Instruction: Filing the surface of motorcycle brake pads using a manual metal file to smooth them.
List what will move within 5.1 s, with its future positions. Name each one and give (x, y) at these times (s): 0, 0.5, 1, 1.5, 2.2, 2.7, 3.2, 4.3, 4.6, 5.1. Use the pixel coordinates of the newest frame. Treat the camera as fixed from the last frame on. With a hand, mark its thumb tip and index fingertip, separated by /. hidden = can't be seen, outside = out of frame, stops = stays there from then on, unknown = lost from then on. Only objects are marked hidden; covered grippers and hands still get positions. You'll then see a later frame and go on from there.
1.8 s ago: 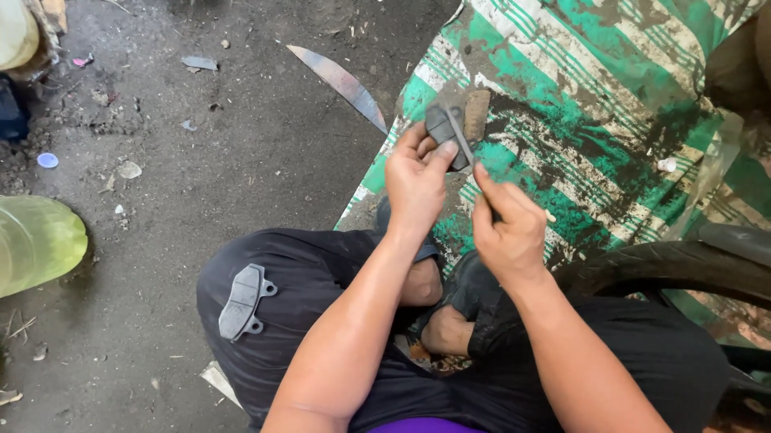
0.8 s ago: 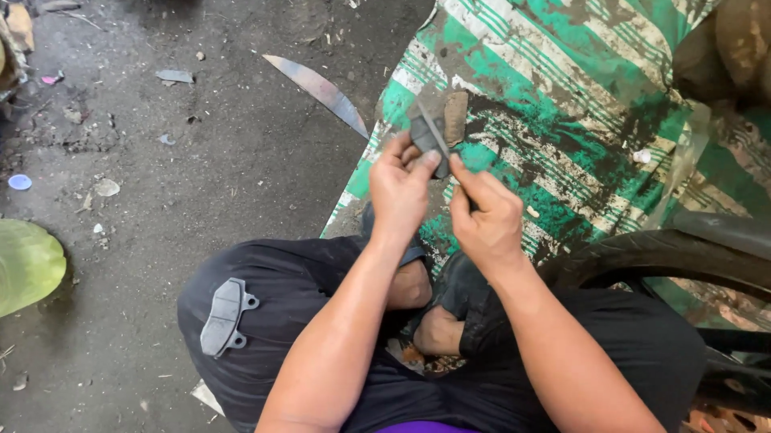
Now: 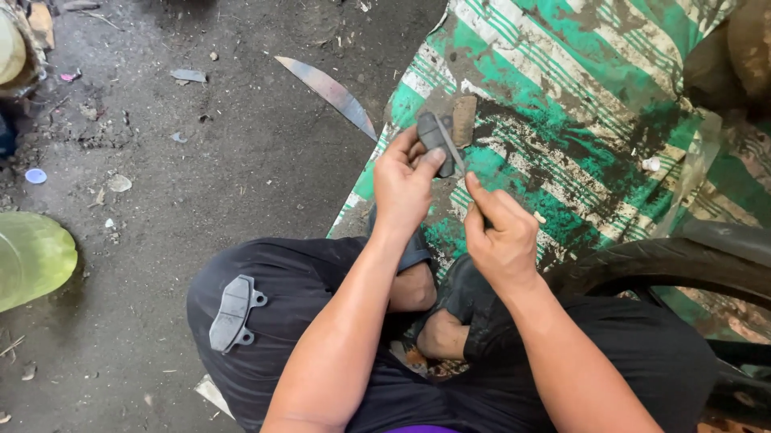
dark grey brake pad: (436, 142) (457, 152) (452, 154) (438, 146) (450, 154) (426, 138) (434, 148) (433, 145) (439, 148) (446, 144)
metal file with black and yellow handle: (459, 162) (469, 154) (463, 153) (461, 165) (463, 158) (453, 168) (452, 158) (456, 167) (461, 165) (505, 134)
left hand: (438, 154)/(426, 125) (457, 165)/(447, 134) (455, 166)/(444, 136) (440, 158)/(431, 129) (452, 164)/(441, 134) (428, 149)/(414, 124) (436, 157)/(420, 132) (435, 156)/(420, 127) (438, 160)/(427, 132) (446, 155)/(434, 128)
right hand: (477, 202)/(467, 176) (485, 193)/(475, 166) (477, 193)/(467, 168) (477, 203)/(465, 179) (481, 197)/(468, 169) (469, 207)/(457, 180) (473, 196)/(457, 169) (473, 205)/(461, 178) (477, 204)/(467, 178) (513, 180)/(515, 142)

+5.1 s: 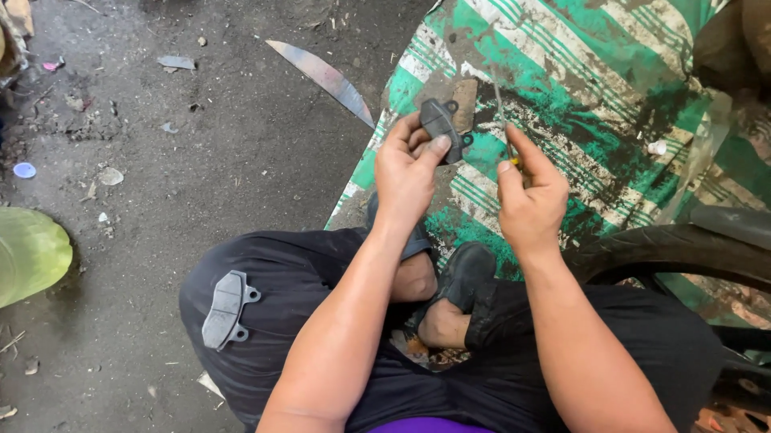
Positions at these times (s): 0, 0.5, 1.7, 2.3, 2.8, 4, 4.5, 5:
dark grey brake pad: (442, 130) (428, 130) (430, 127) (492, 165) (501, 164) (497, 159) (501, 158) (457, 130)
metal file with black and yellow handle: (502, 118) (479, 123) (493, 121) (581, 119) (594, 120) (594, 122) (601, 126) (501, 141)
left hand: (443, 142)/(430, 114) (417, 138)/(431, 136) (432, 144)/(420, 112) (480, 183)/(498, 144) (463, 156)/(477, 131) (483, 170)/(486, 149) (497, 178)/(496, 149) (450, 142)/(451, 123)
right hand: (512, 166)/(513, 126) (503, 173)/(491, 130) (485, 160)/(489, 146) (535, 152)/(552, 159) (541, 153)/(560, 155) (536, 155)/(562, 162) (542, 153)/(565, 161) (502, 182)/(489, 173)

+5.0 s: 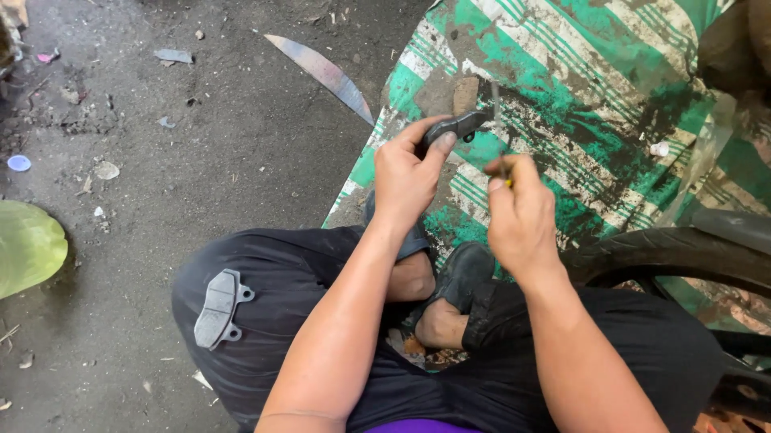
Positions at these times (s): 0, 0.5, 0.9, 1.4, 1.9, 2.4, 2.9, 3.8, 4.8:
metal file with black and yellow handle: (499, 141) (468, 161) (466, 165) (455, 154) (465, 171) (483, 163) (465, 125) (445, 123) (467, 163)
right hand: (499, 183)/(487, 173) (488, 202)/(478, 164) (489, 208)/(470, 172) (479, 195)/(460, 166) (487, 214)/(473, 178) (508, 206)/(492, 169) (485, 167)/(471, 132) (469, 162)/(451, 132) (485, 206)/(475, 174)

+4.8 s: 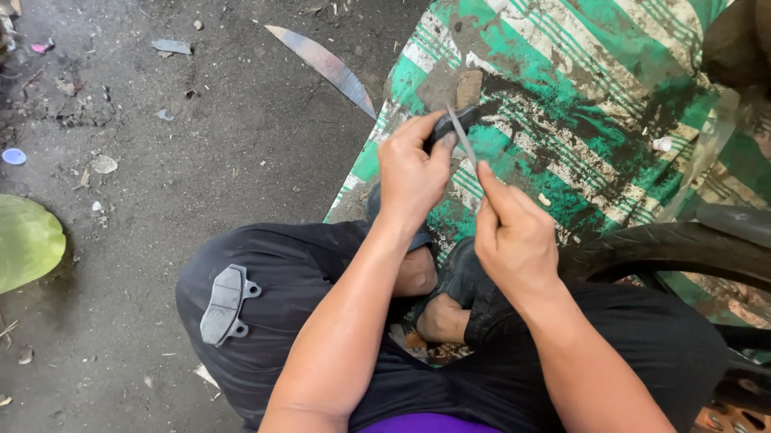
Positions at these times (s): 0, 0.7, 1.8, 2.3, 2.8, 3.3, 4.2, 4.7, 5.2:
metal file with black and yellow handle: (471, 155) (457, 112) (461, 118) (460, 142) (466, 147) (468, 162) (481, 113) (465, 164) (460, 166)
right hand: (489, 199)/(479, 167) (477, 150)/(465, 120) (477, 159)/(468, 127) (479, 185)/(466, 151) (482, 192)/(472, 156) (480, 204)/(473, 169) (491, 151)/(487, 121) (479, 207)/(470, 170) (475, 210)/(466, 174)

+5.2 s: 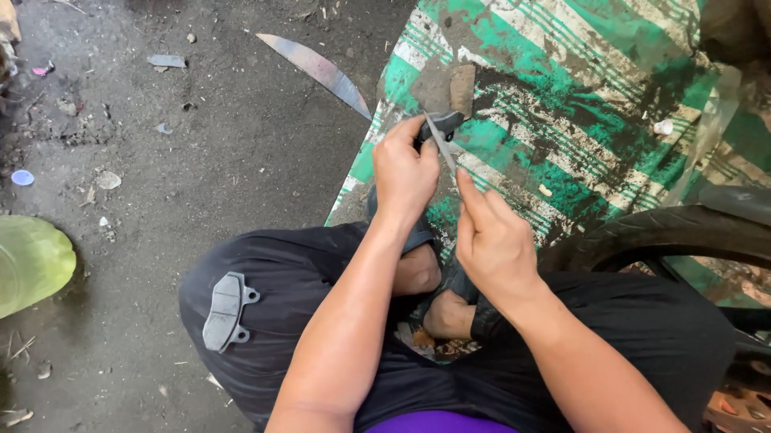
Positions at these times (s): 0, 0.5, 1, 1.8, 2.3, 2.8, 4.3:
metal file with black and yellow handle: (451, 162) (457, 156) (457, 142) (453, 164) (458, 144) (468, 131) (458, 140)
right hand: (468, 205)/(457, 170) (473, 200)/(463, 165) (477, 186)/(467, 153) (469, 207)/(459, 171) (475, 192)/(467, 155) (480, 174)/(474, 141) (476, 182)/(467, 150)

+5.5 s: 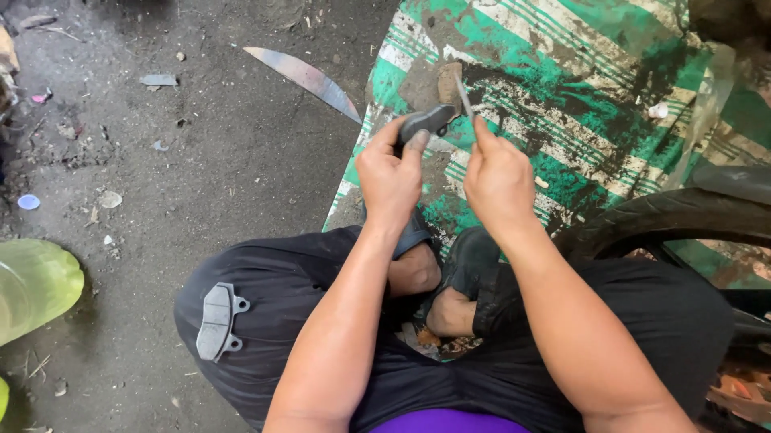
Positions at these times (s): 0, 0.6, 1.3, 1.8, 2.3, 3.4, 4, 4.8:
metal file with black and yellow handle: (469, 111) (491, 112) (455, 106) (449, 110) (449, 111) (439, 129) (457, 114) (468, 143)
right hand: (483, 146)/(478, 119) (503, 147)/(498, 115) (471, 146)/(462, 114) (467, 144)/(458, 116) (466, 147)/(456, 118) (456, 175)/(447, 137) (473, 148)/(467, 124) (484, 191)/(477, 151)

